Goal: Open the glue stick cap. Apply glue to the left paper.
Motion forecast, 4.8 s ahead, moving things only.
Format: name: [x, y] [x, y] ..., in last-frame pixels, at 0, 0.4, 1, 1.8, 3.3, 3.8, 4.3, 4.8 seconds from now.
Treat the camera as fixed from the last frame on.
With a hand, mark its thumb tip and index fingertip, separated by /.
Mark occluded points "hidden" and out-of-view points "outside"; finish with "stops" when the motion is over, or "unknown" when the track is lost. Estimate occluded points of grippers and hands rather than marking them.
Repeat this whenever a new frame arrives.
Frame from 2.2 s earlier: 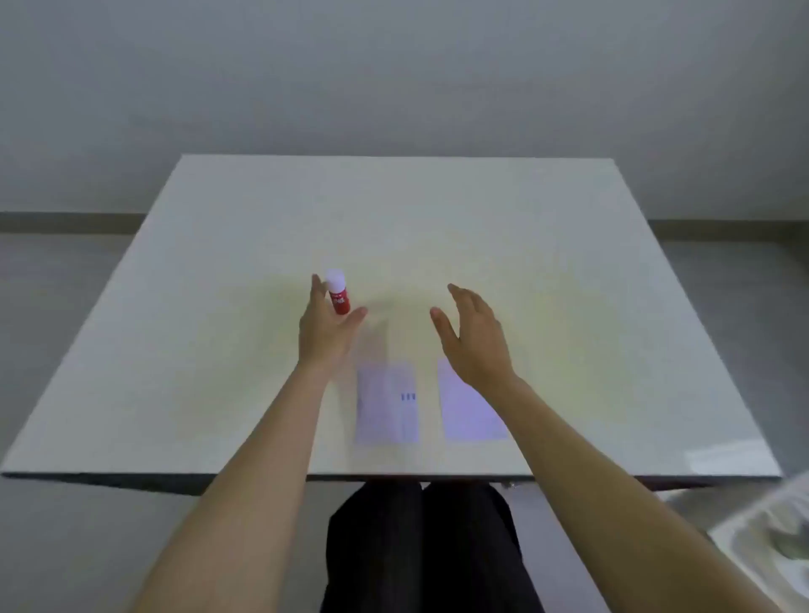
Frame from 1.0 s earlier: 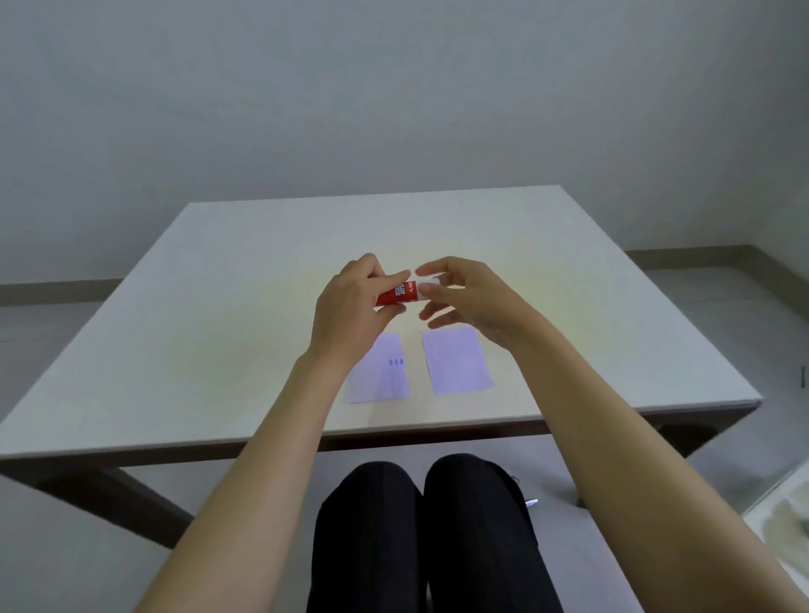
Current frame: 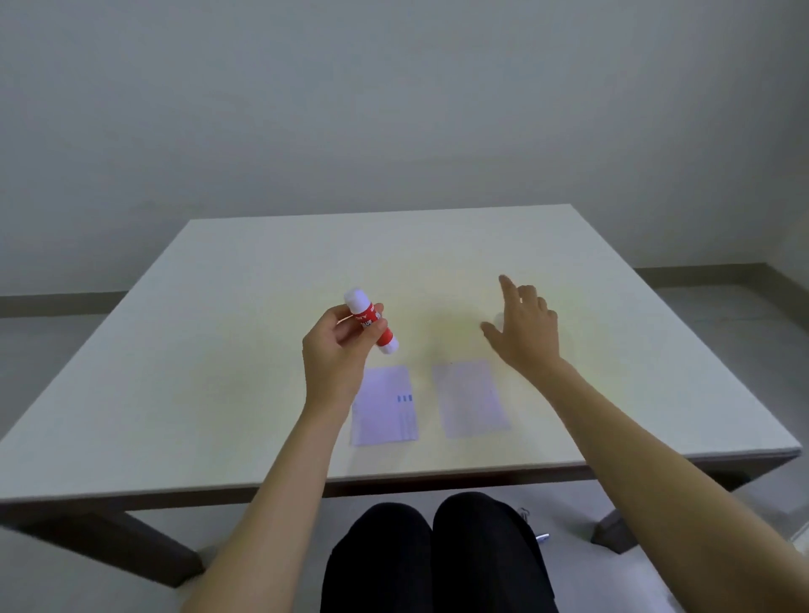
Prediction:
red and white glue stick: [372, 321] [385, 323] [411, 325] [404, 331] [398, 350] [397, 364] [397, 375] [395, 391]
left hand: [380, 317]/[374, 310] [392, 314]/[385, 321] [417, 315]/[406, 319] [410, 326]/[401, 328] [366, 428]/[363, 361] stops
right hand: [489, 321]/[505, 278] [411, 330]/[400, 336] [441, 316]/[431, 359] [432, 322]/[423, 354] [388, 358]/[383, 358] [384, 367]/[379, 367] [384, 384]/[378, 384] [382, 403]/[379, 403]

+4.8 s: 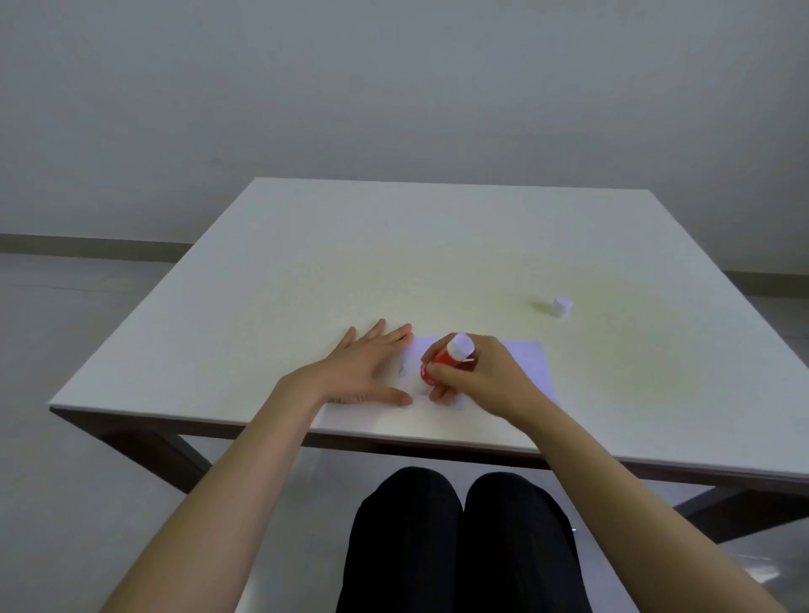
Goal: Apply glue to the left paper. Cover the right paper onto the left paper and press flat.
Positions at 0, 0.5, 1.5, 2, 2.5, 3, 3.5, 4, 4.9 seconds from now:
red and white glue stick: [446, 359] [488, 347] [453, 333] [491, 326] [455, 318] [398, 285] [377, 285] stops
paper slip with printed text: [430, 375] [430, 375] [430, 375] [430, 375] [430, 375] [430, 375] [430, 375] [430, 375] [456, 309]
left hand: [412, 398]/[413, 327] [411, 397]/[413, 328] [411, 400]/[412, 328] [412, 394]/[411, 324] [457, 320]/[456, 309] [399, 280]/[404, 287] [375, 280]/[377, 300] [380, 289]/[370, 266] [412, 340]/[400, 330]
right hand: [432, 370]/[429, 369] [478, 356]/[471, 359] [444, 341]/[439, 343] [483, 321]/[484, 319] [459, 318]/[448, 322] [460, 327]/[440, 336] [465, 354]/[451, 359] [386, 416]/[405, 382] [501, 336]/[492, 342]

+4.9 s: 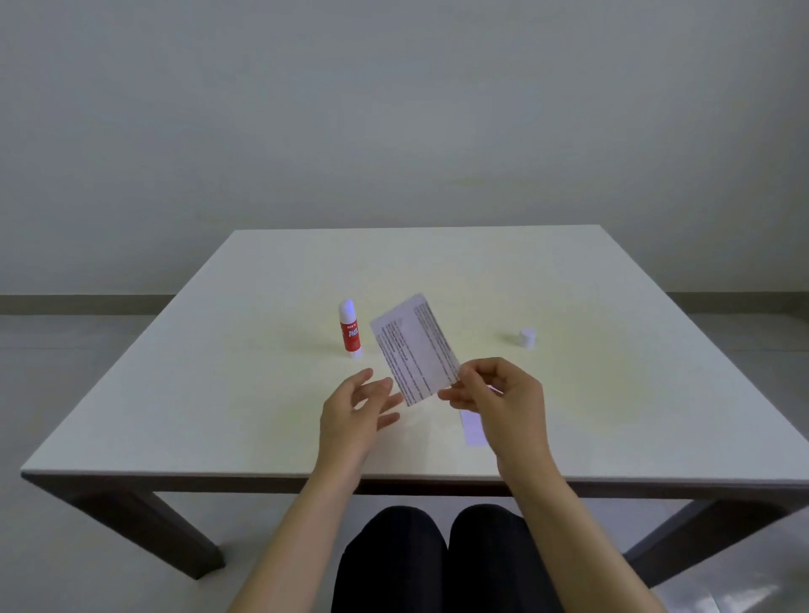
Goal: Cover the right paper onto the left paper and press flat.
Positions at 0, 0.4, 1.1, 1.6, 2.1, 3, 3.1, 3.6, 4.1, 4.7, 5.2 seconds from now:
paper slip with printed text: [416, 349] [473, 367] [495, 399] [497, 402] [488, 408] [441, 403] stops
left hand: [385, 378]/[374, 370] [442, 386]/[432, 373] [472, 416]/[448, 401] [470, 417]/[450, 397] [474, 428]/[465, 376] [428, 427]/[429, 371] stops
right hand: [466, 369]/[458, 376] [502, 389]/[499, 397] [519, 417]/[528, 429] [525, 424]/[532, 416] [510, 421]/[499, 386] [407, 425]/[426, 373] [403, 449]/[417, 390] [410, 445]/[425, 391] [423, 431]/[435, 380] [434, 416]/[453, 364] [417, 486]/[435, 406]

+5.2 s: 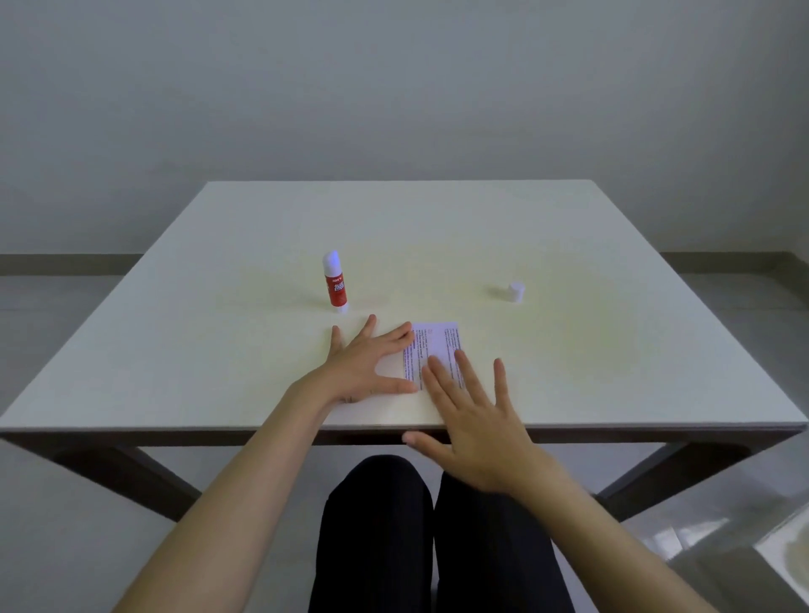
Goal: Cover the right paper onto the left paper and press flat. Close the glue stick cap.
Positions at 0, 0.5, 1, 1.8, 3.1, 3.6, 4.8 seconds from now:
red and white glue stick: [335, 284] [335, 284] [335, 284] [380, 276] [416, 282] [414, 293] [398, 298]
white glue stick cap: [516, 292] [516, 292] [516, 292] [516, 292] [516, 292] [516, 292] [425, 280]
left hand: [417, 382]/[414, 328] [419, 385]/[415, 329] [421, 382]/[415, 327] [386, 266]/[392, 290] [421, 268]/[430, 278] [422, 274]/[415, 285] [422, 305]/[416, 281]
right hand: [406, 434]/[424, 358] [405, 390]/[417, 333] [415, 365]/[433, 317] [447, 301]/[416, 317] [439, 295]/[413, 319] [414, 338]/[446, 303] [428, 284]/[417, 265]

